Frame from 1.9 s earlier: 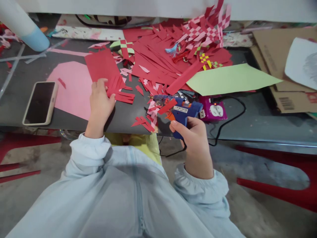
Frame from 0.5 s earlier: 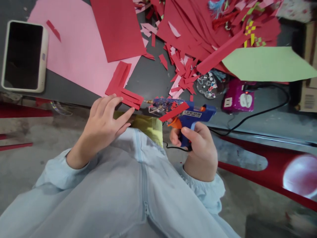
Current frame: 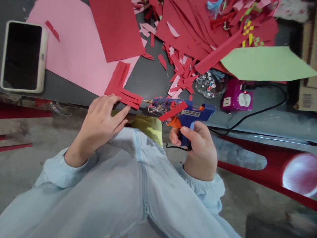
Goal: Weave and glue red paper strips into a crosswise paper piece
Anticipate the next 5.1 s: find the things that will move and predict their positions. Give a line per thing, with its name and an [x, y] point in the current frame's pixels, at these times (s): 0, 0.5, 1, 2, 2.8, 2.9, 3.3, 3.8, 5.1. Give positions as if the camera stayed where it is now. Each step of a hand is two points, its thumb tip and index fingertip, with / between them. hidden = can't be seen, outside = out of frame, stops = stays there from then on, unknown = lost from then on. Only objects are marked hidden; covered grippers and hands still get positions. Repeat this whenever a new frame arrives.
blue hot glue gun: [186, 114] [170, 113] [149, 106] [148, 108] [147, 108] [146, 107] [147, 106] [175, 102] [179, 107]
left hand: [124, 120]/[130, 111] [115, 111]/[118, 93] [113, 108]/[116, 92] [113, 110]/[118, 92] [112, 109]/[118, 92] [111, 110]/[117, 92] [112, 109]/[118, 92] [110, 112]/[114, 90] [113, 112]/[121, 99]
right hand: [176, 127]/[178, 139] [162, 125]/[159, 131] [142, 118]/[143, 128] [141, 120]/[147, 135] [140, 120]/[146, 133] [140, 119]/[145, 132] [142, 119]/[147, 132] [164, 116]/[163, 123] [168, 120]/[168, 131]

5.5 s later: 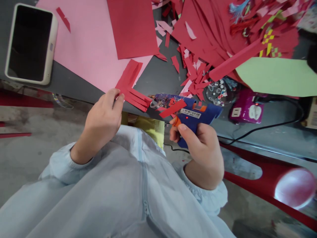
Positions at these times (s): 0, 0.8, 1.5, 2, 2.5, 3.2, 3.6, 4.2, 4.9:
blue hot glue gun: [189, 113] [194, 113] [190, 114] [190, 114] [182, 111] [159, 100] [159, 100] [157, 101] [159, 99]
crosswise woven red paper strips: [128, 89] [129, 88] [129, 88] [130, 88] [129, 87] [128, 82] stops
left hand: [118, 109]/[127, 96] [114, 101]/[122, 89] [118, 102]/[128, 93] [118, 103]/[130, 96] [118, 104]/[130, 87] [115, 104]/[128, 84] stops
right hand: [176, 126]/[174, 133] [180, 126]/[179, 139] [178, 125]/[174, 134] [178, 126]/[175, 134] [170, 124]/[166, 130] [150, 113]/[152, 126] [150, 113]/[153, 129] [149, 112]/[153, 127] [151, 112]/[153, 123]

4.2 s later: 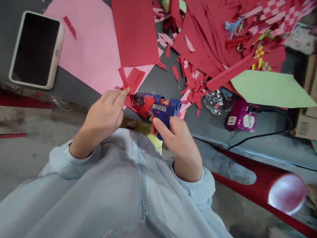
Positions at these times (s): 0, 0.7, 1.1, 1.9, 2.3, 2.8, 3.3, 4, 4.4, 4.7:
blue hot glue gun: [158, 108] [160, 106] [192, 105] [192, 108] [192, 108] [190, 110] stops
crosswise woven red paper strips: [131, 89] [131, 88] [132, 94] [132, 95] [132, 95] [132, 94] stops
left hand: [118, 108]/[131, 91] [118, 108]/[129, 91] [116, 108]/[129, 96] [120, 109]/[131, 98] [120, 108]/[130, 98] [121, 109]/[130, 95] [118, 108]/[130, 96] [117, 112]/[129, 102] [117, 104]/[129, 95] [128, 76]/[132, 72]
right hand: [150, 119]/[154, 133] [152, 118]/[153, 129] [177, 117]/[175, 121] [177, 120]/[177, 129] [178, 121]/[177, 131] [178, 121]/[175, 126] [177, 122]/[174, 128] [177, 122]/[175, 132] [177, 122]/[175, 135] [176, 121]/[173, 131]

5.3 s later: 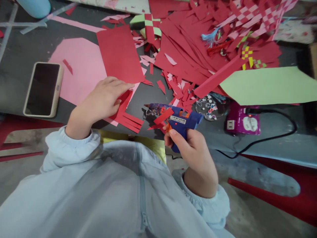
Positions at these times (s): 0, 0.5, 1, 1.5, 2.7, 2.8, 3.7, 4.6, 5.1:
left hand: [119, 99]/[134, 88] [120, 99]/[131, 94] [120, 94]/[130, 88] [121, 96]/[129, 84] [121, 96]/[134, 87] [120, 99]/[133, 89] [121, 100]/[132, 89] [122, 94]/[122, 96] [114, 100]/[113, 102]

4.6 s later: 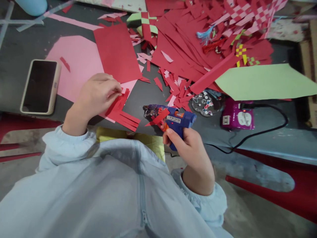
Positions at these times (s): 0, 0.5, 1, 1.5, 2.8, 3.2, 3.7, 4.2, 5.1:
blue hot glue gun: [172, 119] [170, 118] [146, 116] [143, 117] [161, 117] [168, 119] [158, 121] [143, 118] [142, 117]
left hand: [119, 91]/[120, 93] [112, 97]/[111, 99] [97, 112]/[97, 117] [96, 114]/[96, 117] [120, 108]/[114, 107] [116, 107]/[115, 106] [110, 107]/[110, 109] [108, 112]/[109, 114] [107, 114]/[109, 116]
right hand: [165, 131]/[165, 142] [161, 130]/[163, 144] [139, 130]/[145, 144] [137, 129]/[143, 145] [152, 129]/[151, 141] [159, 131]/[155, 136] [151, 133]/[151, 146] [135, 130]/[143, 144] [136, 130]/[146, 144]

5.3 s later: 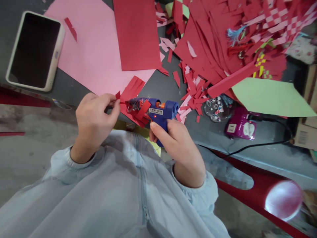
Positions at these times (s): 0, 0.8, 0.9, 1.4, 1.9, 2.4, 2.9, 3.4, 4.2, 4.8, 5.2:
blue hot glue gun: [156, 111] [154, 111] [154, 110] [174, 107] [207, 106] [200, 107] [198, 106] [199, 105] [180, 62] [161, 63] [162, 61]
left hand: [117, 101]/[117, 105] [117, 102]/[117, 105] [117, 102]/[117, 105] [117, 102]/[119, 106] [124, 107]/[124, 103] [125, 108]/[125, 101] [126, 108]/[127, 99] [120, 105]/[122, 104] [125, 115]/[127, 116] [123, 115]/[127, 118] [122, 114]/[126, 115]
right hand: [148, 124]/[154, 140] [147, 123]/[154, 137] [147, 122]/[153, 136] [163, 119]/[158, 128] [191, 115]/[180, 119] [184, 117]/[175, 121] [182, 116]/[173, 121] [184, 115]/[174, 118] [152, 86]/[158, 80] [146, 82]/[150, 78] [146, 82]/[149, 76]

